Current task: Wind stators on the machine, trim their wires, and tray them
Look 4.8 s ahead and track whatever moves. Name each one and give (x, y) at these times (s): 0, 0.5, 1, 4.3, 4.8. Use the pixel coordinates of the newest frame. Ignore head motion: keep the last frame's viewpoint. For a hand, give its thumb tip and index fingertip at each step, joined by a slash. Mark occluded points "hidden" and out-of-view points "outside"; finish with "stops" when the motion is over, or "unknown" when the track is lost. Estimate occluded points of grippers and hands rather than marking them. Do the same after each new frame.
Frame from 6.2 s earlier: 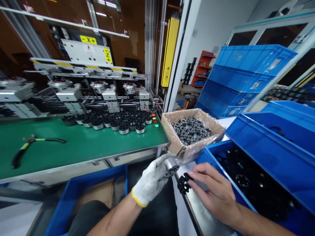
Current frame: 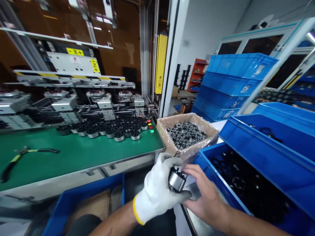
silver stator core: (176, 181) (177, 190) (175, 187) hidden hidden
black plastic stator cap: (180, 174) (179, 180) (178, 180) hidden hidden
left hand: (184, 193)/(179, 164) (191, 218)/(184, 177) (188, 209)/(179, 177) unknown
right hand: (183, 187)/(183, 171) (185, 190)/(181, 179) (186, 189)/(181, 173) unknown

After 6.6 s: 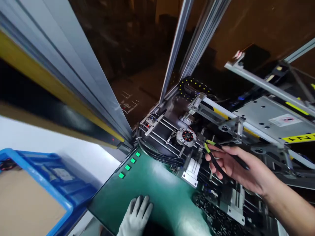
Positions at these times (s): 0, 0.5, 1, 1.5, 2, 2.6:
green-and-black wire cutters: (209, 147) (195, 137) (195, 137) (196, 137) (205, 146) (257, 173)
right hand: (220, 148)/(209, 151) (203, 136)/(198, 139) (204, 136)/(196, 139) (203, 135)/(197, 138) (222, 153)/(216, 156) (263, 175)/(252, 176)

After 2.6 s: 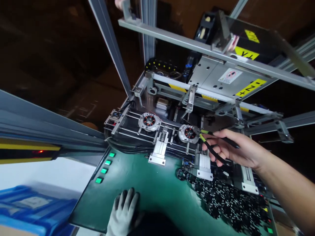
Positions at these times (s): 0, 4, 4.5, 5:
green-and-black wire cutters: (204, 136) outside (175, 201) (175, 201)
right hand: (211, 136)/(206, 140) outside/(278, 221) (172, 212)/(170, 196) (176, 209)/(176, 200)

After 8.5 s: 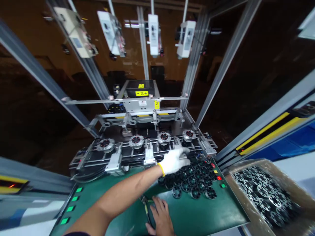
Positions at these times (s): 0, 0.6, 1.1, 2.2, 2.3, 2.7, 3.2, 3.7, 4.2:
copper-wound stator: (105, 143) (105, 143) (110, 145) (108, 213) (106, 213) (101, 232) stops
copper-wound stator: (136, 140) (136, 140) (139, 142) (128, 203) (122, 209) stops
copper-wound stator: (164, 137) (164, 137) (164, 137) (164, 137) (164, 137) (165, 138) (166, 138) (164, 140) (140, 178)
copper-wound stator: (189, 134) (189, 134) (189, 134) (189, 134) (189, 134) (189, 134) (190, 134) (185, 164) (134, 223)
left hand: (189, 161)/(188, 151) (98, 161)/(97, 149) (111, 150)/(108, 147) (103, 224)/(108, 217) (104, 217)/(108, 206) (166, 145)/(162, 137) (170, 140)/(165, 139) (171, 141)/(167, 140) (139, 193)/(136, 190)
right hand: (145, 225)/(150, 207) (147, 167)/(144, 161) (142, 150)/(140, 147) (124, 215)/(122, 209) (133, 210)/(129, 198) (200, 139)/(192, 134) (194, 141)/(190, 139) (182, 167)/(180, 166) (133, 235)/(131, 233)

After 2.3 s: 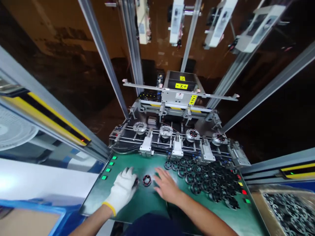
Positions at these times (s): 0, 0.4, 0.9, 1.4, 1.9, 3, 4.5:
copper-wound stator: (135, 181) (131, 193) stops
copper-wound stator: (192, 134) (193, 133) (192, 134) (191, 135) (171, 163) (148, 180) (148, 180)
copper-wound stator: (220, 138) (220, 138) (219, 137) (215, 165) (155, 197) (150, 195) (150, 195)
unwound black-capped stator: hidden hidden hidden hidden hidden (155, 155) (141, 126)
left hand: (135, 183)/(137, 176) (196, 141)/(191, 132) (197, 137)/(191, 135) (199, 139)/(195, 136) (174, 175)/(168, 172) (123, 190)/(124, 179) (124, 195)/(120, 186)
right hand: (156, 187)/(153, 176) (232, 145)/(222, 137) (222, 145)/(218, 141) (213, 166)/(207, 165) (154, 206)/(152, 204) (155, 158)/(156, 159) (139, 129)/(142, 128)

